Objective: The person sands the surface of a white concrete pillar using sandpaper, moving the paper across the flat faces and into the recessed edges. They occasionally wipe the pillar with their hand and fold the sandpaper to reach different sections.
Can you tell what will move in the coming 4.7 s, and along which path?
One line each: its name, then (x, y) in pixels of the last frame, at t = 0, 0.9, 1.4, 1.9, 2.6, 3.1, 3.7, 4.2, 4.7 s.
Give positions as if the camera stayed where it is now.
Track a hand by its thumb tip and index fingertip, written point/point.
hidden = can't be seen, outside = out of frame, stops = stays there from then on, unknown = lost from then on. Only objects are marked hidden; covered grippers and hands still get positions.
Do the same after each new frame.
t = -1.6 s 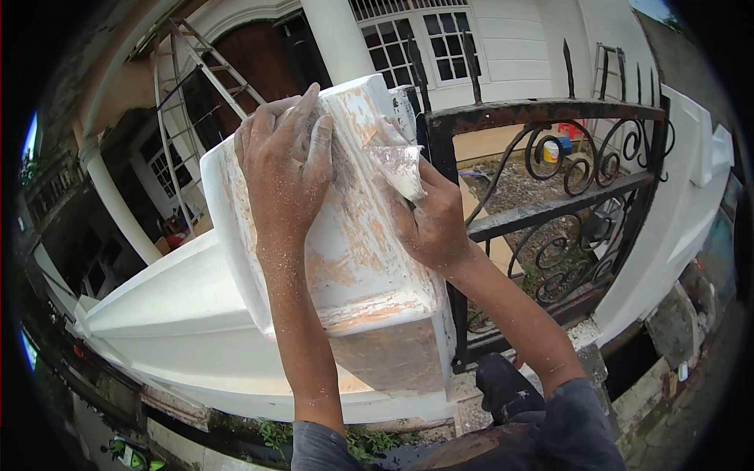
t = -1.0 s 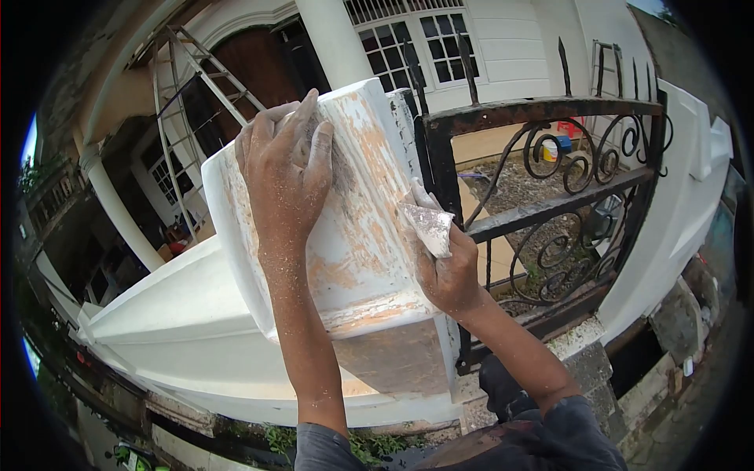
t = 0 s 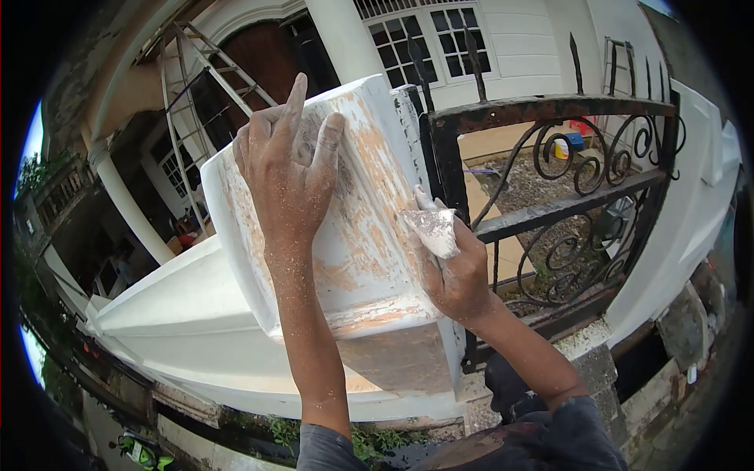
dusty folded sandpaper: (434, 230) (502, 312) (491, 288) (576, 366) (562, 335) hidden hidden (484, 312) (461, 316)
left hand: (339, 122)/(301, 87) (353, 123)/(308, 90) (343, 122)/(305, 97) (341, 122)/(308, 104) (328, 118)/(291, 86) (563, 388)/(561, 312) (592, 341)/(578, 283) (344, 112)/(311, 101) (359, 116)/(310, 101)
right hand: (411, 243)/(408, 216) (480, 315)/(478, 298) (484, 295)/(473, 287) (567, 372)/(569, 372) (550, 346)/(548, 332) (235, 460)/(240, 444) outside/(166, 457) (460, 315)/(464, 295) (428, 310)/(426, 288)

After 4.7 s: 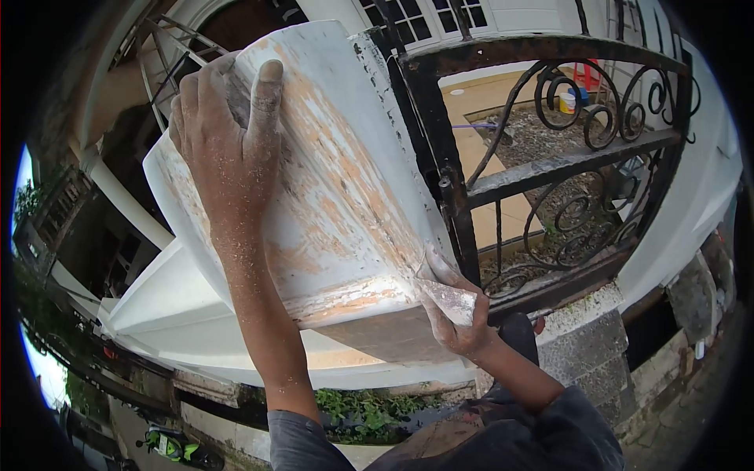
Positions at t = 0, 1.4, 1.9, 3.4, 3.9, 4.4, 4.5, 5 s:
dusty folded sandpaper: (449, 300) (279, 79) (430, 309) hidden (436, 257) (431, 296) (386, 195) (389, 193)
left hand: (281, 66)/(234, 63) (230, 96)/(231, 64) (242, 83)/(230, 56) unknown
right hand: (410, 293)/(404, 268) (291, 119)/(265, 86) (406, 293)/(389, 285) unknown

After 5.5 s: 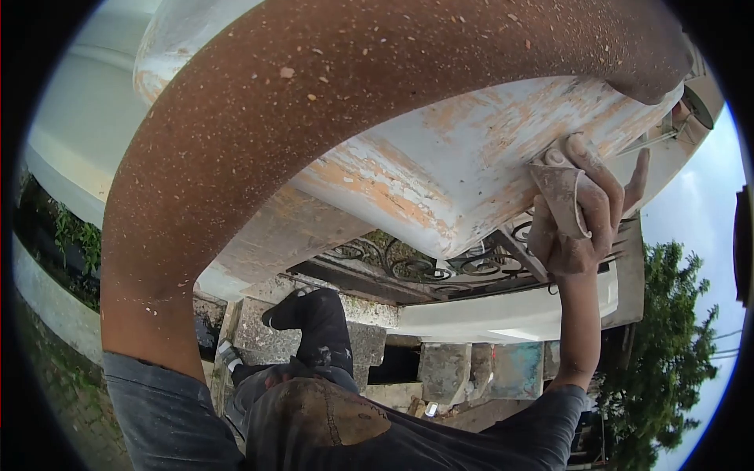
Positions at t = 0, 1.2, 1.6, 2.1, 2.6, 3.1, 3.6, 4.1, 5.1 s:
dusty folded sandpaper: (560, 195) (438, 289) (477, 269) (442, 285) (479, 259) (462, 280) (452, 287) (442, 294) (477, 272)
right hand: (521, 200)/(515, 190) (447, 254)/(425, 249) (476, 249)/(455, 233) (453, 264)/(432, 253) (447, 247)/(434, 230) (474, 250)/(458, 231) unknown

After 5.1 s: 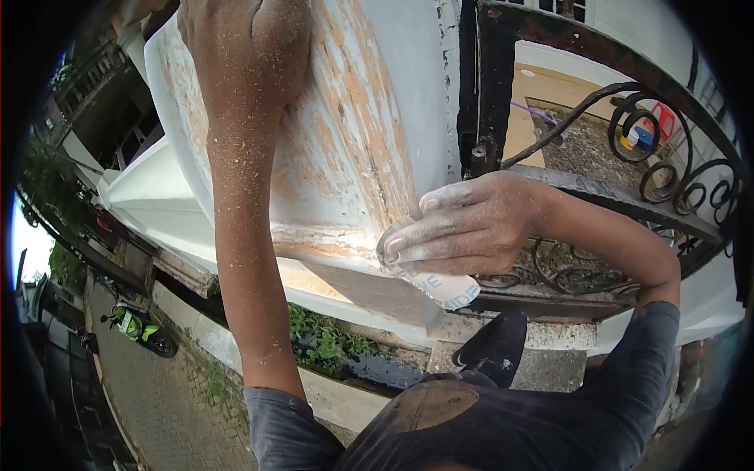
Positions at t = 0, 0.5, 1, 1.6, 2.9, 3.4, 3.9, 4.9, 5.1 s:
dusty folded sandpaper: (438, 283) (436, 281) (442, 233) (441, 226) (515, 127) (485, 233) (480, 306) (430, 346) (434, 342)
left hand: outside outside outside (340, 13)/outside unknown
right hand: (438, 263)/(406, 262) (440, 235)/(412, 220) (435, 241)/(414, 238) (443, 266)/(414, 266) (479, 160)/(468, 137) (474, 246)/(472, 225) (484, 317)/(475, 303) (438, 359)/(462, 321) (439, 359)/(466, 324)

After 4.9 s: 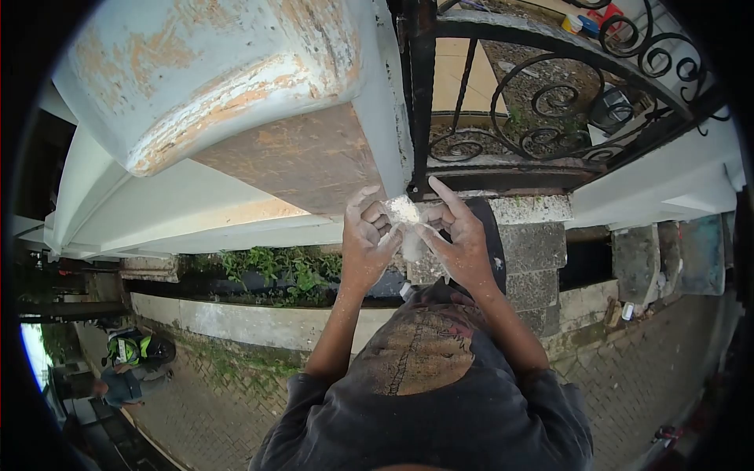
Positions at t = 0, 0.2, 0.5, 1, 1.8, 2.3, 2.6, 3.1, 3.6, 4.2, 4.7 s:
dusty folded sandpaper: (405, 218) (409, 215) (402, 221) (401, 223) (386, 207) (388, 206) (415, 215) (415, 198) (441, 201) (436, 241) (420, 219)
left hand: (404, 224)/(376, 185) (411, 232)/(399, 203) (400, 233)/(378, 194) (399, 236)/(369, 189) (373, 221)/(378, 210) (379, 211)/(389, 193) (409, 221)/(423, 207) (403, 204)/(402, 194) (415, 210)/(405, 181) (431, 233)/(435, 226) (414, 210)/(414, 208)
right hand: (419, 232)/(434, 179) (420, 232)/(440, 183) (422, 237)/(445, 185) (422, 247)/(440, 184) (427, 243)/(450, 192) (427, 242)/(442, 188) (440, 236)/(445, 190) (455, 230)/(469, 192) (462, 220)/(457, 202) (460, 236)/(458, 221) (446, 220)/(452, 181)

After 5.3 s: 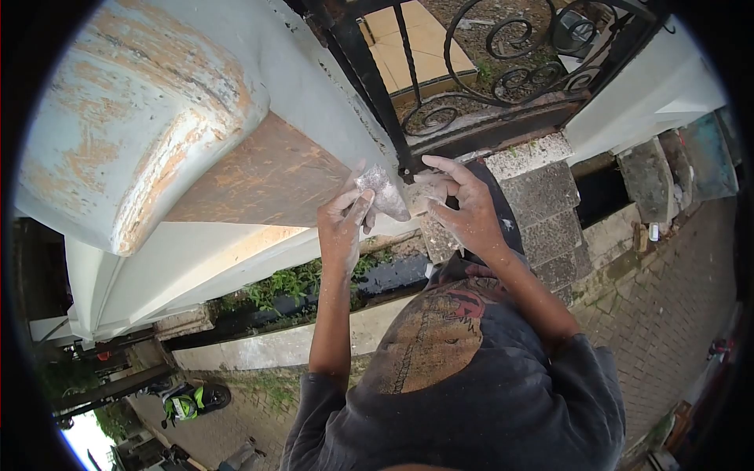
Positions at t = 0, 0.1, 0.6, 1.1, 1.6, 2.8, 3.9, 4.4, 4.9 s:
dusty folded sandpaper: (379, 193) (378, 188) (385, 200) (420, 194) (450, 202) outside hidden hidden hidden
left hand: (369, 192)/(377, 196) (370, 194)/(378, 198) (372, 191)/(378, 190) (388, 217)/(364, 175) (136, 213)/(69, 239) unknown
right hand: (417, 217)/(424, 156) (410, 217)/(417, 160) (418, 210)/(419, 161) (427, 202)/(425, 198) (451, 200)/(450, 176) (431, 1)/outside unknown

